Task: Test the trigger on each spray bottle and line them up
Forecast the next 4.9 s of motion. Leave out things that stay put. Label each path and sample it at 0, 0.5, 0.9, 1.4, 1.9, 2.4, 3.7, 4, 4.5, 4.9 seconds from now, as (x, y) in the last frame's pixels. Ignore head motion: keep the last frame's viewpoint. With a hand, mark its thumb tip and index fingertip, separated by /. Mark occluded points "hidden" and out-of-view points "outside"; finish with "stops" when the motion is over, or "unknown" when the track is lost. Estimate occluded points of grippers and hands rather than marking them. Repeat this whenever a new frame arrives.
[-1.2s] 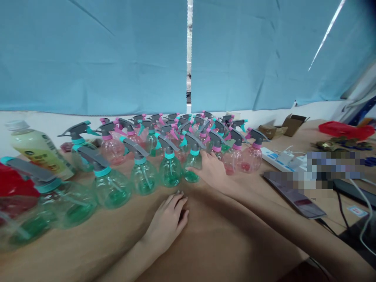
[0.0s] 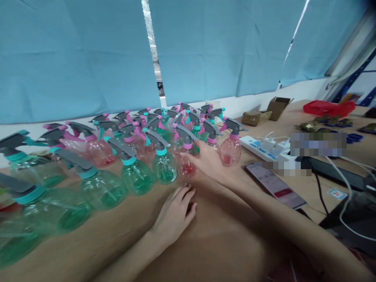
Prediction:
pink spray bottle: (187, 158) (196, 169) (194, 206) (167, 252) (172, 233) (142, 217) (131, 215) stops
left hand: (192, 203)/(196, 192) (187, 194)/(183, 185) (195, 219)/(182, 187) (190, 254)/(176, 209) (188, 256)/(174, 210) (170, 238)/(162, 207) stops
right hand: (184, 154)/(190, 145) (189, 170)/(195, 161) (186, 212)/(192, 194) (149, 228)/(150, 205) unknown

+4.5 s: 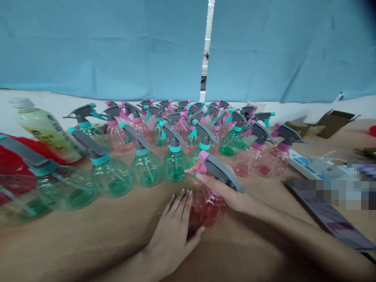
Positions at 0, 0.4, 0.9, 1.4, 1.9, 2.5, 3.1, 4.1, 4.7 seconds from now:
right hand: (200, 178)/(195, 175) (200, 178)/(194, 174) (200, 178)/(194, 174) (201, 178)/(196, 175) (200, 174)/(198, 180) (203, 174)/(200, 181) (200, 177)/(195, 174) (200, 178)/(196, 177) (200, 176)/(201, 179)

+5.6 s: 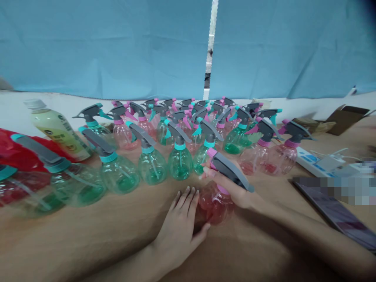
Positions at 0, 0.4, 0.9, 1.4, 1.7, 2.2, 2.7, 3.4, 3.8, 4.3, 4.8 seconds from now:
right hand: (206, 171)/(208, 180) (206, 172)/(204, 172) (207, 174)/(205, 173) (207, 173)/(205, 172) (207, 174)/(204, 172) (206, 171)/(206, 176) (207, 171)/(209, 179) (206, 173)/(205, 174) stops

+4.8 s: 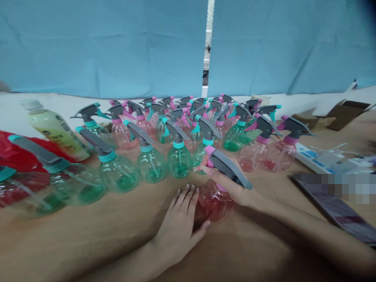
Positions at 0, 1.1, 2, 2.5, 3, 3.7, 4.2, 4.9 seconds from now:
pink spray bottle: (217, 194) (216, 195) (224, 195) (243, 181) (237, 157) (230, 147) (232, 149) (232, 149)
left hand: (207, 221)/(200, 194) (207, 222)/(200, 195) (207, 219)/(201, 193) (204, 213)/(200, 190) (207, 200)/(206, 183) (204, 198)/(204, 183) (205, 197)/(204, 182) (221, 198)/(222, 187)
right hand: (205, 171)/(203, 173) (204, 171)/(203, 172) (215, 199)/(213, 181) (236, 189)/(240, 170) (232, 161)/(237, 146) (227, 150)/(234, 132) (271, 157)/(267, 151) (256, 144)/(260, 136)

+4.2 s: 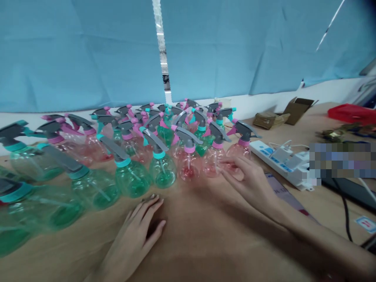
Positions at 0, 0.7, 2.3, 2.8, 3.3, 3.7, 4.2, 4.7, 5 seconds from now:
pink spray bottle: (214, 157) (214, 155) (165, 240) (145, 243) (137, 237) (132, 240) (129, 243) (133, 241) (141, 237)
left hand: (162, 220)/(163, 202) (176, 220)/(180, 206) (171, 278)/(161, 218) outside/(144, 222) (146, 268)/(142, 224) (146, 267)/(142, 225) (146, 266)/(145, 226) (147, 267)/(145, 226) (147, 265)/(142, 222)
right hand: (221, 170)/(219, 163) (212, 154)/(217, 144) (122, 277)/(137, 215) (84, 248)/(91, 229) (110, 227)/(108, 223) (106, 227)/(100, 213) (95, 232)/(107, 228) (104, 223)/(113, 224) (118, 221)/(112, 210)

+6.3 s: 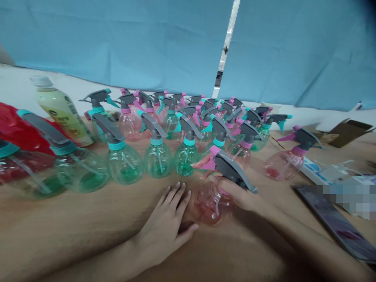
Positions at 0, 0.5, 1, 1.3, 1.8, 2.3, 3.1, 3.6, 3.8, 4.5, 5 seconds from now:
left hand: (197, 226)/(191, 194) (184, 211)/(195, 213) (184, 212)/(191, 217) (185, 212)/(192, 218) (184, 213)/(192, 219) (188, 213)/(197, 217) (188, 211)/(202, 213) (188, 214)/(199, 219) (189, 213)/(199, 218) (187, 213)/(196, 218) (190, 212)/(199, 213)
right hand: (211, 180)/(199, 171) (211, 181)/(200, 169) (214, 173)/(207, 171) (213, 173)/(206, 170) (214, 169)/(209, 169) (218, 172)/(207, 169) (217, 172)/(206, 164) (210, 174)/(203, 161) (210, 174)/(202, 160) (209, 174)/(202, 159) (210, 172)/(204, 156)

